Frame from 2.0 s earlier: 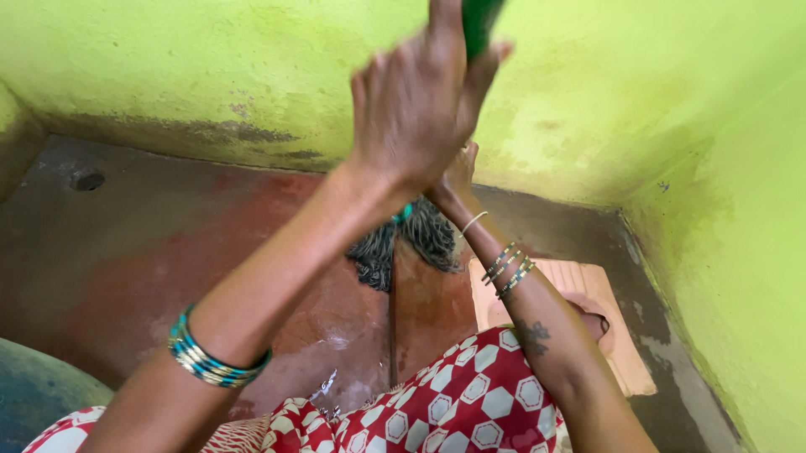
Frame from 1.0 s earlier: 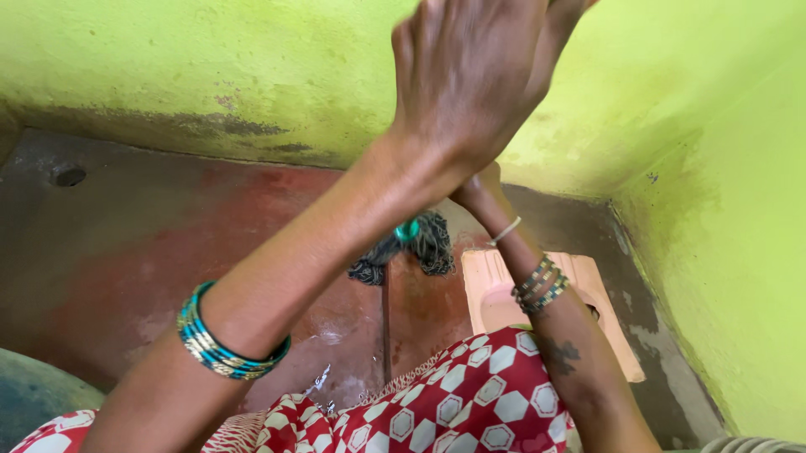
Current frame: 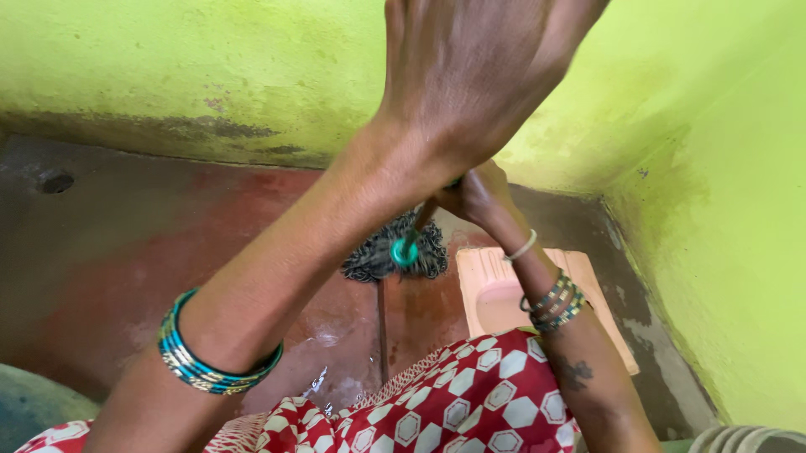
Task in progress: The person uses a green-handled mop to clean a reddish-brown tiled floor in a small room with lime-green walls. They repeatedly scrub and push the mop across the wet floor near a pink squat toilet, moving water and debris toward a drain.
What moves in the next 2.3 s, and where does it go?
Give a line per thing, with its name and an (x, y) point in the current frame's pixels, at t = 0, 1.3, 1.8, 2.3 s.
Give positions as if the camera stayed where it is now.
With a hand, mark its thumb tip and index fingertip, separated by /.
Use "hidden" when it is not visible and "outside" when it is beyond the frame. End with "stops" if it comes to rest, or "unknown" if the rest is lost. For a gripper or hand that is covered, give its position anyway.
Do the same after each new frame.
green-handled string mop: (423, 216) (416, 207) (413, 204) (433, 201)
left hand: (595, 3)/outside (528, 18)/(495, 22) (515, 55)/(491, 23) (567, 45)/(552, 14)
right hand: (422, 194)/(441, 181) (410, 164)/(423, 153) (416, 152)/(428, 144) (431, 160)/(444, 149)

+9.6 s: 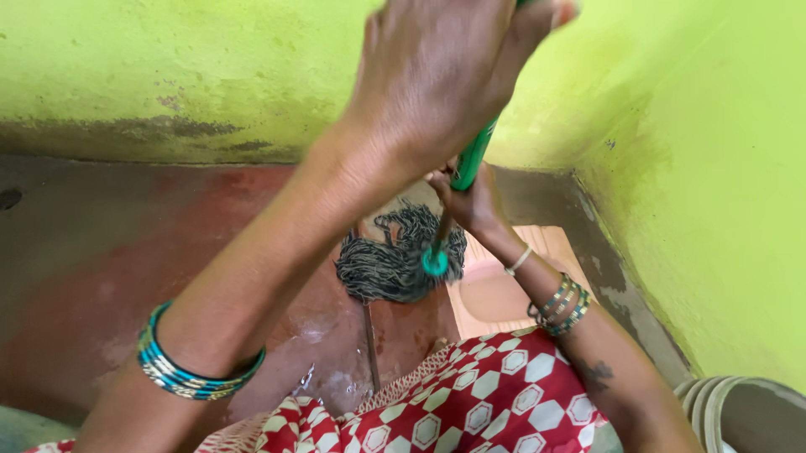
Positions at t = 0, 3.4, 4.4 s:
green-handled string mop: (448, 218) (437, 219) (439, 193)
right hand: (427, 172)/(439, 181) (423, 179)/(432, 181) (425, 156)/(430, 156)

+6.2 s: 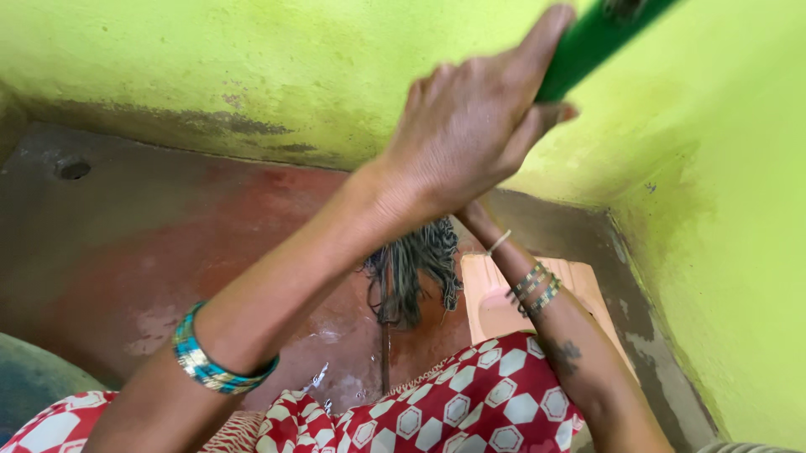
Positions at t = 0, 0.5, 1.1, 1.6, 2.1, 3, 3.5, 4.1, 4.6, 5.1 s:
green-handled string mop: (422, 242) (417, 198) (407, 205) (421, 217) (423, 207) (441, 198) (453, 194) (457, 202) (466, 209) (456, 225)
left hand: (559, 107)/(553, 26) (583, 13)/outside (540, 27)/outside unknown
right hand: (425, 162)/(428, 163) (414, 162)/(418, 149) (413, 157)/(424, 153) (404, 173)/(418, 176) (428, 156)/(439, 148) (435, 163)/(449, 145) (438, 165)/(451, 160) (443, 161)/(455, 164) (446, 174)/(457, 183) (441, 173)/(453, 183)

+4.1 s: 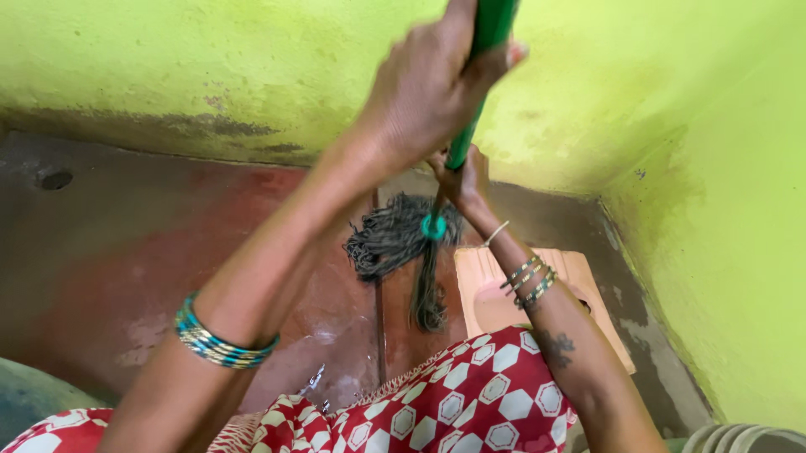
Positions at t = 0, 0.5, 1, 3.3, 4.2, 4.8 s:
green-handled string mop: (441, 198) (451, 204) (440, 223) (436, 228) (448, 266) (465, 231)
left hand: (516, 51)/(491, 2) (525, 45)/(504, 0) (557, 16)/(539, 6) (505, 58)/outside outside/(542, 23) (560, 77)/outside
right hand: (427, 156)/(439, 158) (431, 169)/(442, 178) (424, 169)/(437, 179) (413, 179)/(429, 190) (421, 207)/(439, 222) (449, 197)/(457, 181)

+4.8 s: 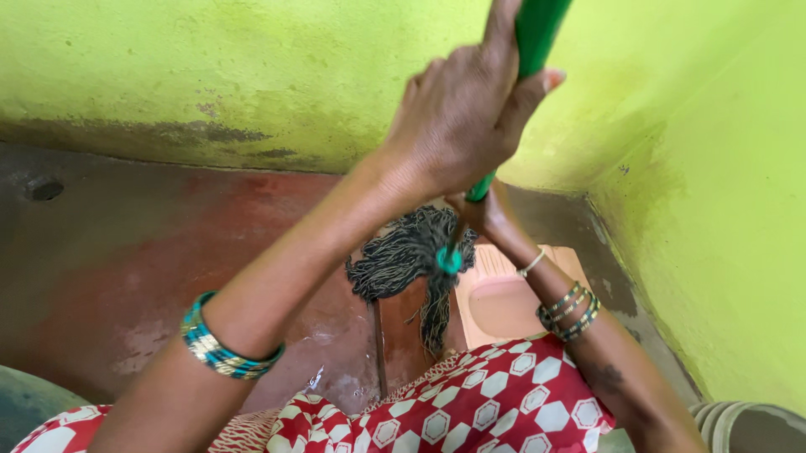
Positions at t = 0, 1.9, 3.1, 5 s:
green-handled string mop: (460, 226) (387, 195) (430, 206) (334, 207)
left hand: (543, 76)/outside (484, 23)/(452, 5) unknown
right hand: (442, 196)/(450, 180) (377, 154)/(382, 149) (424, 167)/(430, 167) (295, 157)/(315, 167)

